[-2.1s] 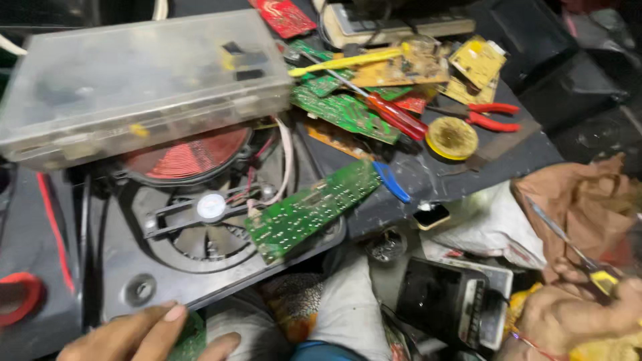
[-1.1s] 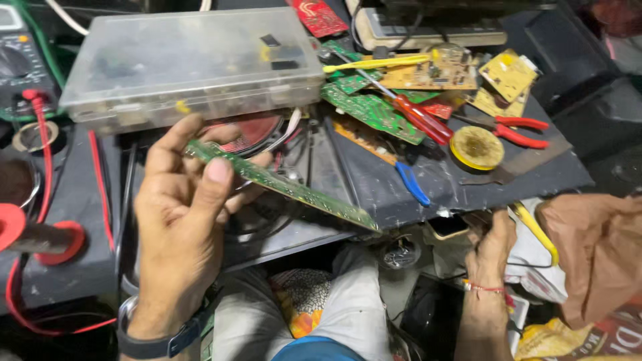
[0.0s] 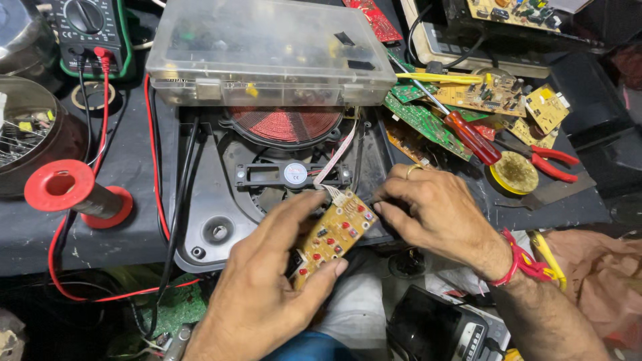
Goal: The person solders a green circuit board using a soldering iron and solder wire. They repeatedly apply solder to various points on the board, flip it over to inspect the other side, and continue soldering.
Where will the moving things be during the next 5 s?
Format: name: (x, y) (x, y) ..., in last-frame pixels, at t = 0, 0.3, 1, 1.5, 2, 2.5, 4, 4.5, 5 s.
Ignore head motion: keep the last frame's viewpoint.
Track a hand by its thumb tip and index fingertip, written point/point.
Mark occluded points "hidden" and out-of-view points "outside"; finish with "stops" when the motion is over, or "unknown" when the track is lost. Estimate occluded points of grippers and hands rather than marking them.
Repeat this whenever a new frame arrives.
long green and tan display circuit board: (313, 256) (294, 251) (298, 256) (332, 253) (337, 254) (342, 256) (356, 237) (354, 238) (360, 240)
left hand: (339, 268)/(318, 192) (328, 258)/(303, 181) (337, 267)/(306, 192) (341, 282)/(320, 211) (336, 287)/(319, 219) (335, 294)/(326, 227) (341, 271)/(338, 231) (341, 267)/(335, 236) (343, 264)/(336, 237)
right hand: (381, 210)/(383, 200) (378, 214)/(384, 203) (371, 220)/(371, 203) (375, 217)/(379, 197) (386, 191)/(389, 177) (393, 186)/(389, 176) (424, 195)/(432, 175) (458, 178)/(481, 161) (527, 165)/(556, 145)

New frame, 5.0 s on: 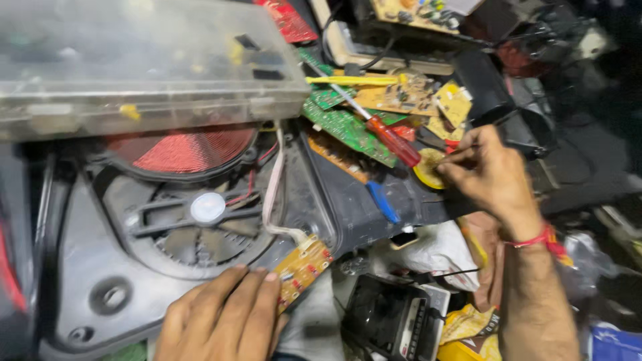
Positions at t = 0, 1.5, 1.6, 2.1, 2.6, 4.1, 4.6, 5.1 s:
long green and tan display circuit board: (293, 275) (288, 274) (286, 274) (286, 271) (287, 271) (302, 285) (319, 284) (321, 286)
left hand: (277, 306)/(265, 278) (278, 319)/(265, 280) (278, 318)/(266, 279) (276, 315)/(265, 279) (278, 316)/(264, 278) (285, 325)/(296, 263) (305, 339)/(297, 260) (295, 326)/(296, 267)
right hand: (445, 166)/(467, 145) (313, 265)/(352, 271) (312, 266)/(352, 273) (312, 263)/(354, 264) (316, 267)/(352, 258) (328, 284)/(341, 252) (338, 275)/(344, 256) (339, 276)/(347, 257)

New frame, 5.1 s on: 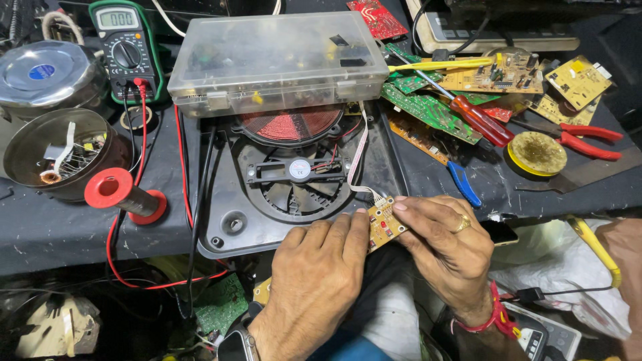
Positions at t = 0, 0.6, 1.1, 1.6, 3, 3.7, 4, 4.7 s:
long green and tan display circuit board: (377, 229) (379, 226) (285, 233) (277, 230) (297, 195) (287, 228) stops
yellow-handled soldering iron: (588, 235) (588, 235) (588, 235) (585, 232) outside (465, 241) (451, 233) (448, 232)
left hand: (354, 257)/(356, 208) (353, 254)/(362, 214) (312, 200)/(322, 188) (304, 195)/(313, 187) (308, 204)/(313, 181) (318, 195)/(313, 189) stops
right hand: (396, 227)/(400, 206) (386, 227)/(398, 200) (592, 263)/(555, 252) (603, 233)/(581, 230) outside (458, 243)/(462, 215) (447, 239)/(450, 210) (450, 239)/(455, 210)

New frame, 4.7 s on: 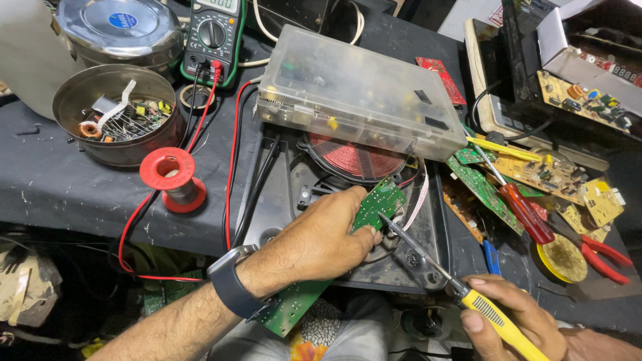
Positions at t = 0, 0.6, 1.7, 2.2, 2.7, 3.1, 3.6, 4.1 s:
yellow-handled soldering iron: (478, 303) (488, 301) (487, 292) (487, 292) (487, 295) (490, 292) (422, 316) (464, 321)
right hand: (476, 309)/(488, 283) (486, 309)/(496, 285) (495, 302)/(497, 281) (496, 305)/(495, 288) (499, 308)/(497, 285) (488, 301)/(487, 282) (404, 301)/(422, 287) (440, 319)/(473, 311)

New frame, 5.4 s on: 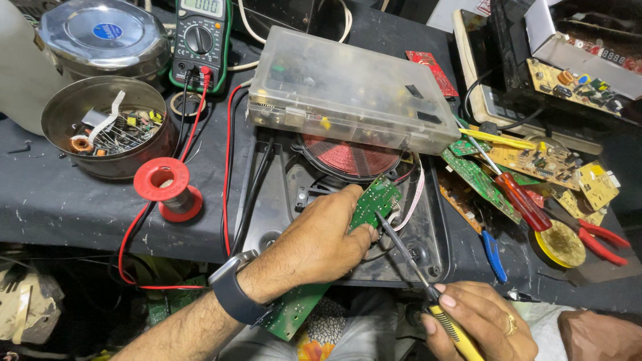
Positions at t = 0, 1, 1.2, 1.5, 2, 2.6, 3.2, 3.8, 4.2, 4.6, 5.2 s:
long green and tan display circuit board: (331, 257) (319, 250) (302, 192) (382, 231) (347, 267) (345, 261) (313, 263) (344, 260) (363, 255) (358, 255) (350, 217)
yellow-handled soldering iron: (441, 313) outside outside outside (586, 315) (586, 315) (586, 315) (586, 315) (586, 315) (605, 339) (548, 339)
left hand: (373, 231)/(366, 211) (356, 226)/(350, 200) (318, 244)/(326, 215) (350, 248)/(369, 212) (390, 298)/(387, 213) (377, 300)/(380, 221) (302, 296)/(290, 229) (378, 280)/(396, 251) (398, 262)/(411, 240) (398, 260)/(400, 246) (390, 216)/(394, 222)
right hand: (426, 309)/(448, 293) outside outside (632, 353)/(624, 347) (558, 306)/(545, 306) (560, 311)/(570, 319) (432, 261)/(431, 244) (589, 327)/(576, 327) (610, 340)/(571, 316) (613, 332)/(591, 319) (521, 332)/(537, 318)

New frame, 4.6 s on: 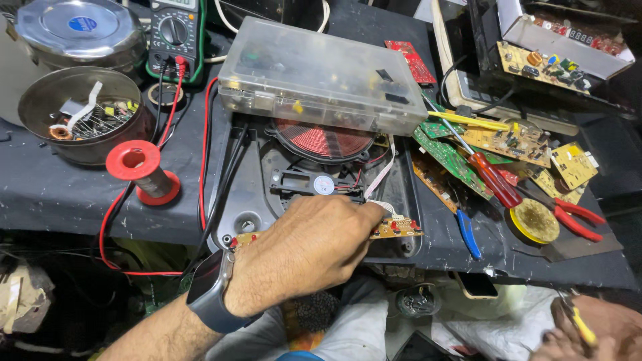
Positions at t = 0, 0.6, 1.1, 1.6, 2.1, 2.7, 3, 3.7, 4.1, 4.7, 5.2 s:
long green and tan display circuit board: (321, 235) (318, 201) (314, 204) (315, 203) (315, 203) (314, 204) (315, 203) (319, 205) (348, 189) (364, 216) (314, 226)
yellow-handled soldering iron: (580, 321) (508, 314) (441, 286) (432, 284) (435, 287) (435, 284) (433, 286) (455, 292) outside (584, 309) (562, 288)
left hand: (359, 238)/(361, 225) (357, 199)/(362, 205) (354, 201)/(357, 208) (353, 201)/(356, 207) (352, 201)/(357, 206) (351, 199)/(359, 203) (352, 199)/(360, 203) (350, 201)/(357, 204) (331, 206)/(333, 184) (363, 243)/(359, 182) (314, 255)/(303, 202)
right hand: (594, 316)/(573, 305) (495, 315)/(511, 300) (441, 298)/(460, 283) (433, 294)/(458, 282) (433, 296)/(459, 283) (435, 294)/(460, 281) (435, 295)/(459, 281) (457, 301)/(471, 287) outside (583, 298)/(573, 297) (487, 277)/(495, 278)

